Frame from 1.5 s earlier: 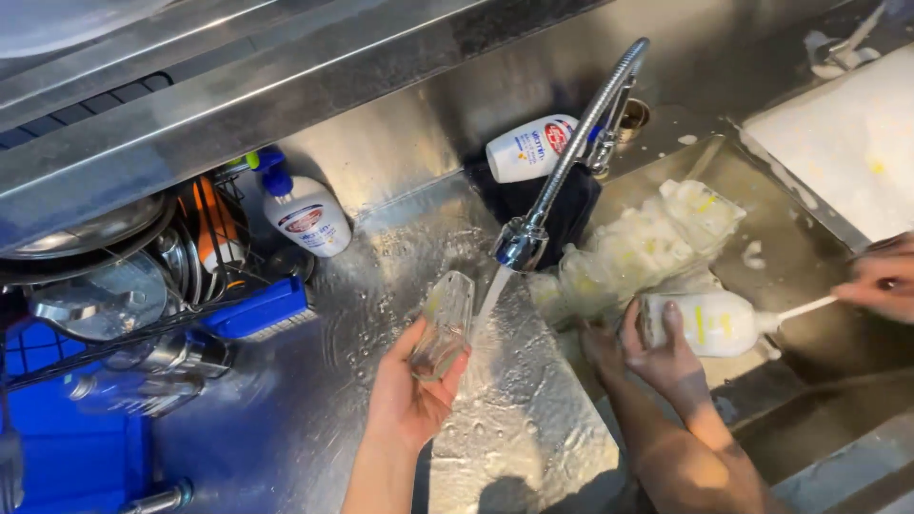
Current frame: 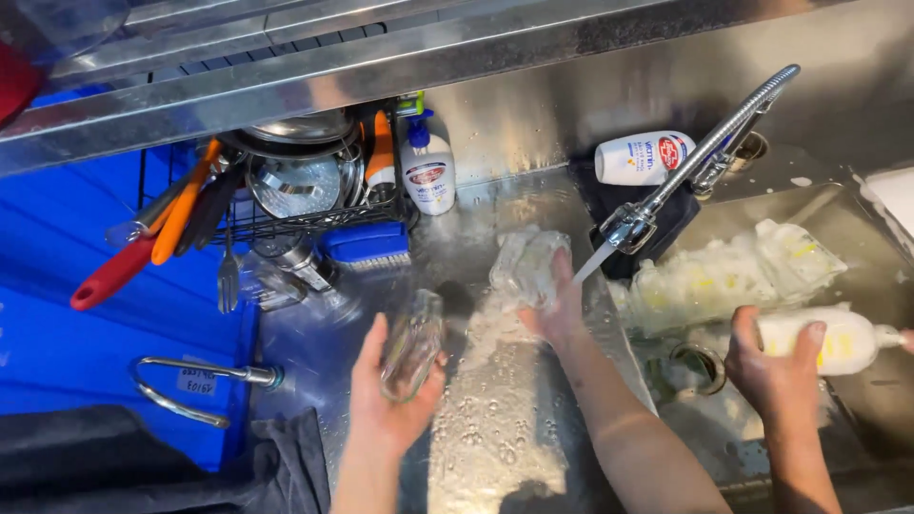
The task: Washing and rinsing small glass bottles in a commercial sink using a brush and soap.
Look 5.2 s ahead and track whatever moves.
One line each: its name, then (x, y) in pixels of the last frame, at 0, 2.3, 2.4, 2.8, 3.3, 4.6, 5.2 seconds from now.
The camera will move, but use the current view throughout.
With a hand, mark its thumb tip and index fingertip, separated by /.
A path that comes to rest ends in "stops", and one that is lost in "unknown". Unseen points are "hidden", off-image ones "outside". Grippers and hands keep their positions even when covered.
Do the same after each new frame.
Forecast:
small clear glass bottle: (411, 346) hidden hidden hidden (278, 327) stops
small glass bottle with yellow print: (528, 267) (530, 220) stops
small glass bottle with yellow print: hidden hidden hidden hidden hidden (540, 283) (507, 255)
small glass bottle with yellow print: hidden (623, 357) (616, 338) (610, 310) (604, 307) (569, 310) (558, 298)
left hand: (391, 319)/(421, 316) (494, 352)/(422, 300) (496, 351)/(425, 299) (494, 357)/(424, 302) (500, 354)/(428, 300) (580, 319)/(531, 263) (508, 269)/(488, 231)
right hand: (549, 269)/(545, 258) (717, 349)/(703, 334) (616, 337)/(617, 326) (625, 313)/(623, 331) (611, 300)/(612, 310) (561, 343)/(559, 313) (556, 303)/(572, 272)

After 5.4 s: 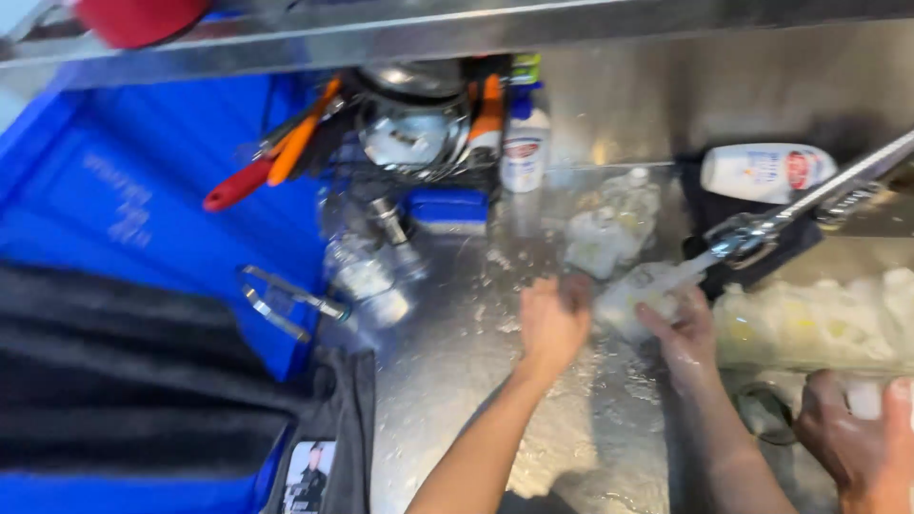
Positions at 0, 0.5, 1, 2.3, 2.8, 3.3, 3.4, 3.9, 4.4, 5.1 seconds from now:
small glass bottle with yellow print: (637, 301) (652, 291) (663, 294) (664, 296) (654, 292) (668, 271) (655, 303) (722, 329) (765, 325) (812, 336)
left hand: (583, 313)/(585, 293) outside outside/(276, 513) (346, 513)/(275, 493) unknown
right hand: (644, 305)/(666, 285) (648, 293)/(659, 283) (665, 300)/(669, 278) (648, 309)/(680, 282) (635, 302)/(668, 283) (688, 273)/(662, 253) (685, 270)/(664, 263) (740, 309)/(710, 299) (822, 343)/(780, 326) (832, 324)/(784, 317)

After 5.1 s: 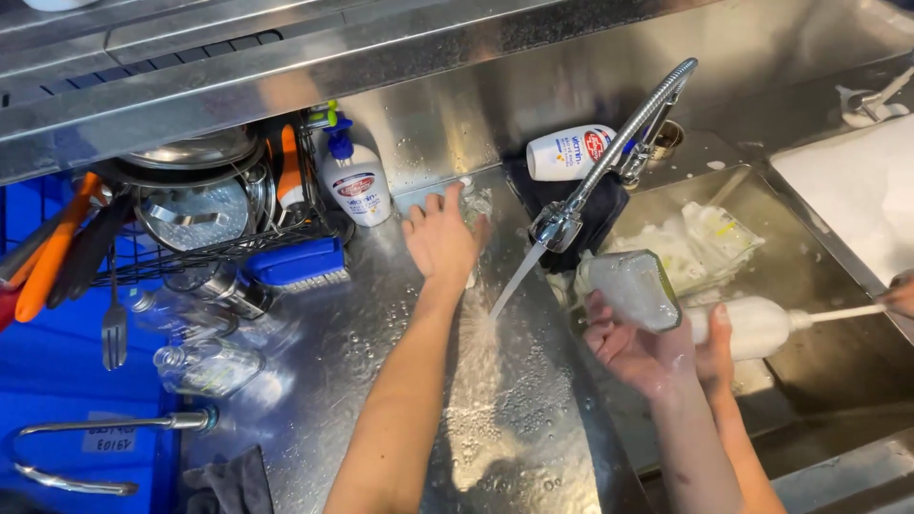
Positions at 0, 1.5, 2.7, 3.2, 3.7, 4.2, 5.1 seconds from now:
small glass bottle with yellow print: (453, 254) (453, 254) (449, 355) (429, 349) (404, 307) (398, 295) (382, 299)
small glass bottle with yellow print: (634, 290) (504, 296) (501, 276) (505, 301) (503, 303) (505, 319) (449, 276)
left hand: (484, 220)/(458, 190) (481, 367)/(481, 358) (437, 341)/(428, 333) (422, 324)/(409, 304) (413, 292)/(385, 277) (427, 308)/(408, 291) (438, 263)/(455, 284)
right hand: (644, 276)/(612, 280) (504, 300)/(520, 269) (489, 286)/(506, 251) (507, 297)/(517, 282) (503, 294)/(517, 268) (512, 276)/(501, 284) (496, 319)/(496, 321)

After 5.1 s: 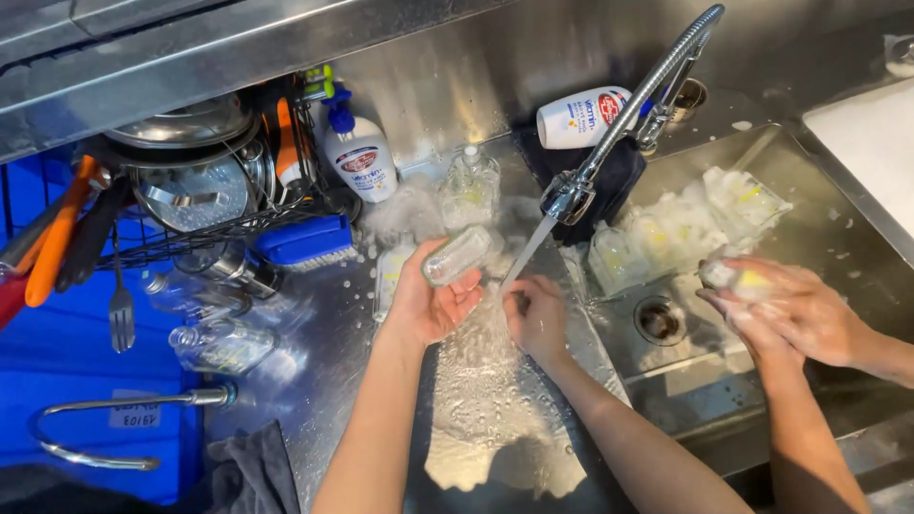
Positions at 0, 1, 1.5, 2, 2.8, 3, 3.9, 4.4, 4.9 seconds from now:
small glass bottle with yellow print: (458, 256) (425, 248) (408, 275) (497, 218) (513, 289) (513, 282) (492, 278) (496, 246) (502, 218)
left hand: (446, 242)/(465, 264) (414, 236)/(428, 258) (401, 274)/(383, 242) (392, 288)/(376, 271) (515, 383)/(479, 324) (532, 417)/(480, 323) (531, 415)/(480, 323) (495, 359)/(450, 324) (433, 307)/(382, 283)
right hand: (508, 297)/(507, 300) (512, 292)/(512, 290) (484, 281)/(485, 278) (471, 225)/(501, 199) (520, 276)/(530, 250) (521, 264)/(523, 232) (498, 239)/(482, 244) (506, 237)/(489, 244) (502, 218)/(483, 250)

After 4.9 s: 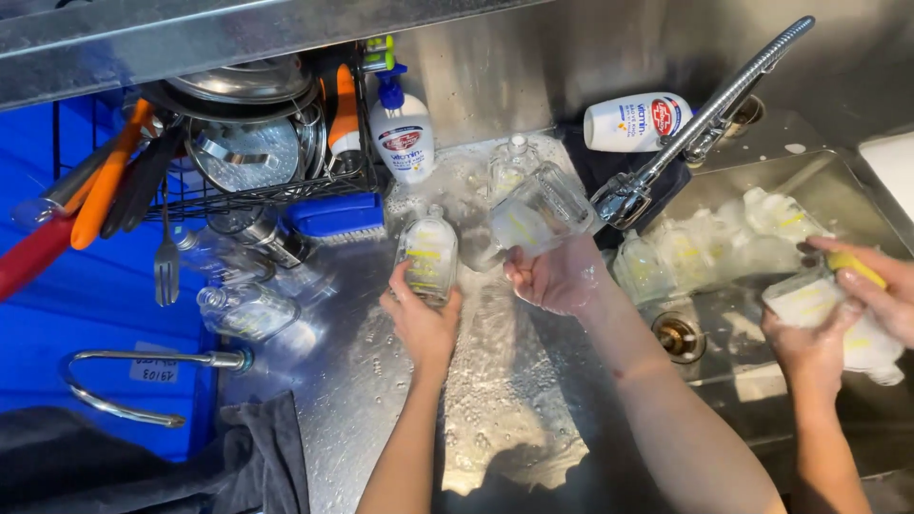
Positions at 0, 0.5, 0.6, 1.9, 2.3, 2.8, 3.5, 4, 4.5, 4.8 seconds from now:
small glass bottle with yellow print: (427, 256) (408, 238) stops
small glass bottle with yellow print: (540, 213) (530, 209) (528, 213) (549, 280) (559, 270) (559, 264) (550, 296) (542, 278) (531, 290) (526, 279)
left hand: (456, 294)/(408, 265) (442, 276)/(375, 245) (473, 313)/(383, 280) (520, 273)/(505, 254) (569, 279)/(547, 266) (574, 273)/(549, 246) (547, 262)/(518, 247) (536, 266)/(531, 255) (515, 260)/(524, 283) (510, 259)/(521, 285)
right hand: (540, 213)/(516, 243) (539, 214)/(512, 243) (540, 217)/(511, 245) (544, 279)/(568, 241) (614, 265)/(582, 256) (611, 268)/(579, 263) (606, 268)/(578, 260) (601, 269)/(576, 265) (594, 271)/(574, 267) (561, 290)/(556, 282)

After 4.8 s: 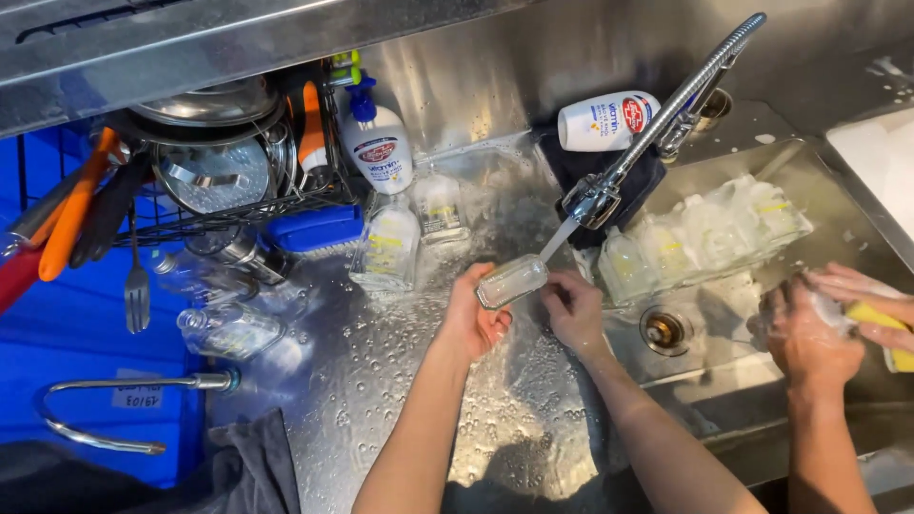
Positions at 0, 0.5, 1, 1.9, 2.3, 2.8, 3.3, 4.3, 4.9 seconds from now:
small glass bottle with yellow print: (440, 208) (440, 208) (440, 208) (440, 208) (440, 208) (440, 208) (455, 216) (482, 200) (482, 200)
small glass bottle with yellow print: (511, 281) (519, 288) (535, 283) (533, 275) (534, 270) (532, 268) (548, 275) (525, 278) (533, 269)
left hand: (494, 262)/(507, 288) (503, 269)/(514, 295) (549, 298)/(521, 230) (535, 373)/(487, 304) (536, 372)/(486, 302) (527, 357)/(485, 297) (497, 269)/(480, 243) (502, 272)/(502, 259) (527, 369)/(482, 293)
right hand: (547, 289)/(541, 282) (551, 287)/(544, 280) (535, 276)/(531, 271) (539, 266)/(549, 237) (546, 261)/(555, 228) (547, 240)/(540, 236) (565, 255)/(533, 260) (536, 240)/(521, 237) (529, 269)/(550, 242)

